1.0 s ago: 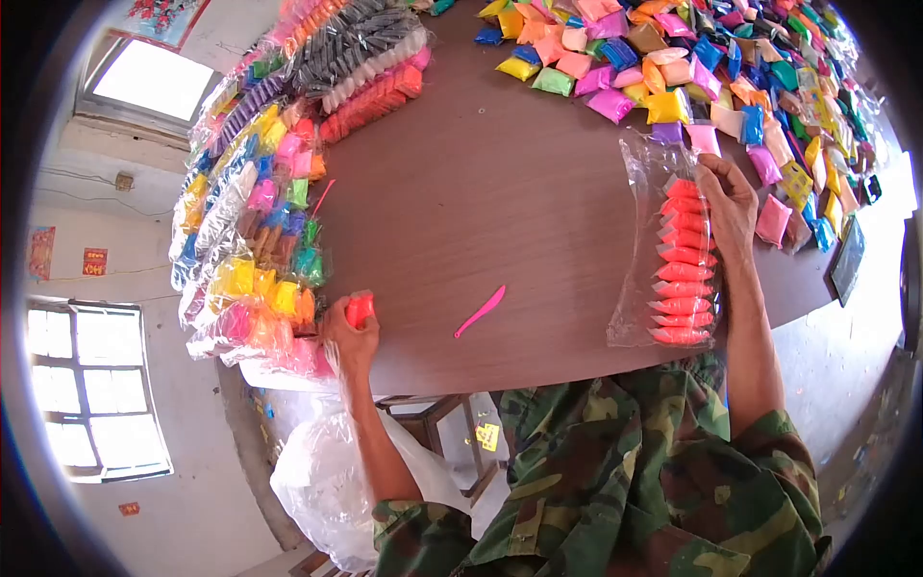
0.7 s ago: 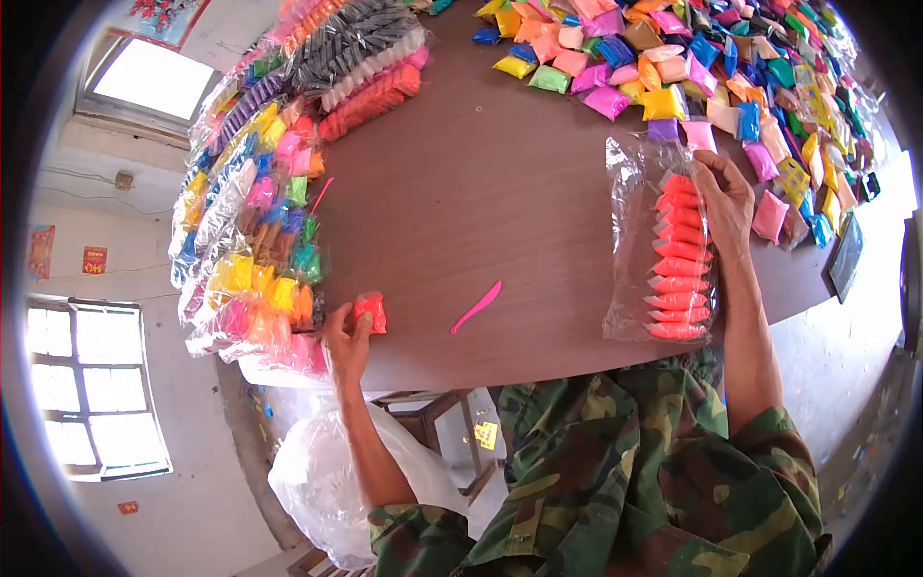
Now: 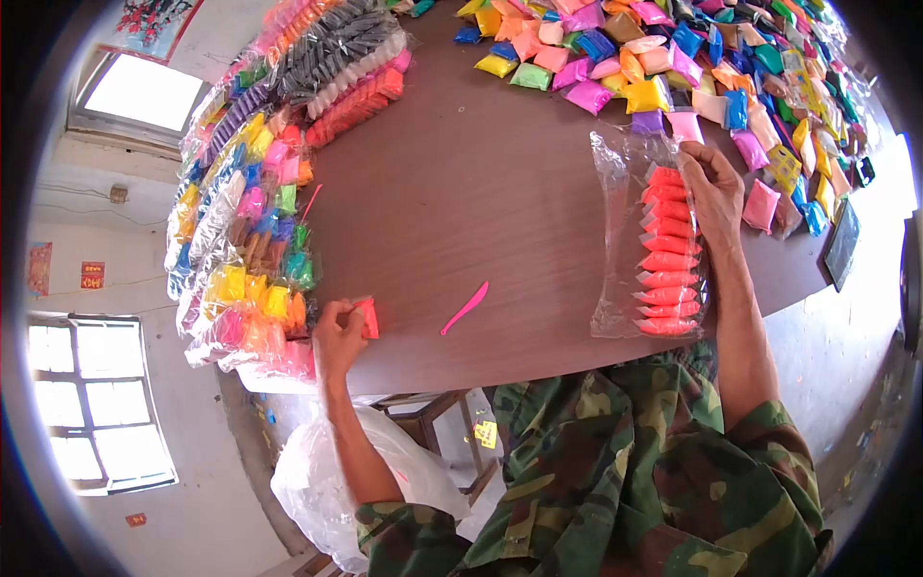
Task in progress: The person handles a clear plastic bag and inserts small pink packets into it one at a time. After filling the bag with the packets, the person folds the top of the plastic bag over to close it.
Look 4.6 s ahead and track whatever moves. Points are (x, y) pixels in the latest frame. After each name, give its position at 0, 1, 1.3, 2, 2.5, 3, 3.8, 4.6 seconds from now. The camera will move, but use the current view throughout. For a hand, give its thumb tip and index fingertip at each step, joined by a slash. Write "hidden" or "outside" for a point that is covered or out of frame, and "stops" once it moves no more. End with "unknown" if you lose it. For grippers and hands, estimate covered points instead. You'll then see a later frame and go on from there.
small pink-red packets: (365, 317) (481, 213) (627, 142) (668, 153) (673, 161) (678, 165) (678, 164) hidden
left hand: (360, 312)/(351, 306) (466, 226)/(456, 195) (619, 149)/(608, 134) (654, 164)/(652, 145) (657, 177)/(658, 153) (660, 158)/(662, 149) (653, 136)/(655, 148) (658, 162)/(646, 168)

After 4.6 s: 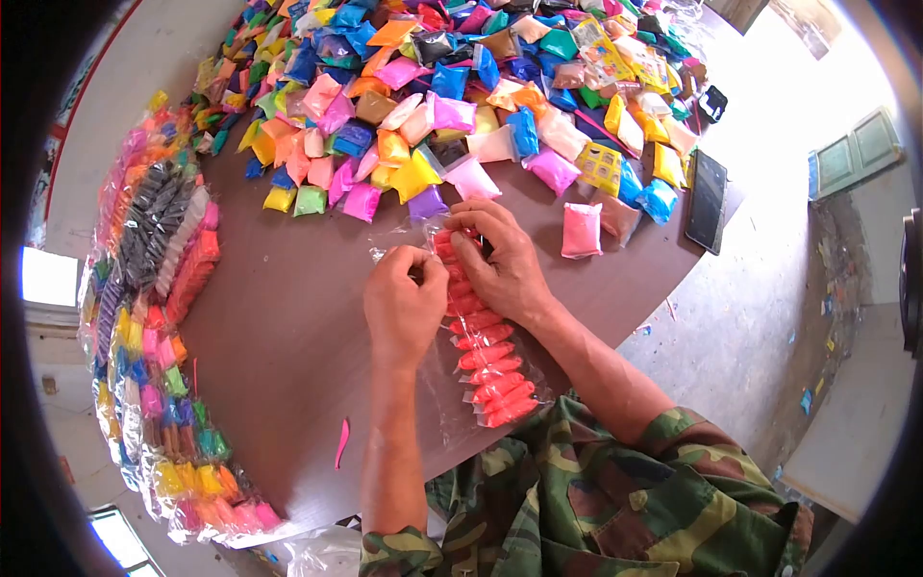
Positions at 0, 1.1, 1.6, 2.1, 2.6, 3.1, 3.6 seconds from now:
clear plastic bag of pink-red packets: (472, 329) (470, 326) (474, 329) (472, 329) (473, 325) (474, 335) (424, 368)
left hand: (436, 255)/(429, 264) (426, 250)/(419, 234) (446, 296)/(433, 294) (431, 307)/(429, 286) (494, 386)/(449, 348) (534, 408)/(455, 363) (405, 418)/(381, 366)
right hand: (458, 240)/(457, 227) (458, 241)/(456, 222) (457, 241)/(455, 222) (458, 239)/(455, 222) (460, 242)/(459, 223) (461, 243)/(461, 227) (494, 306)/(501, 283)

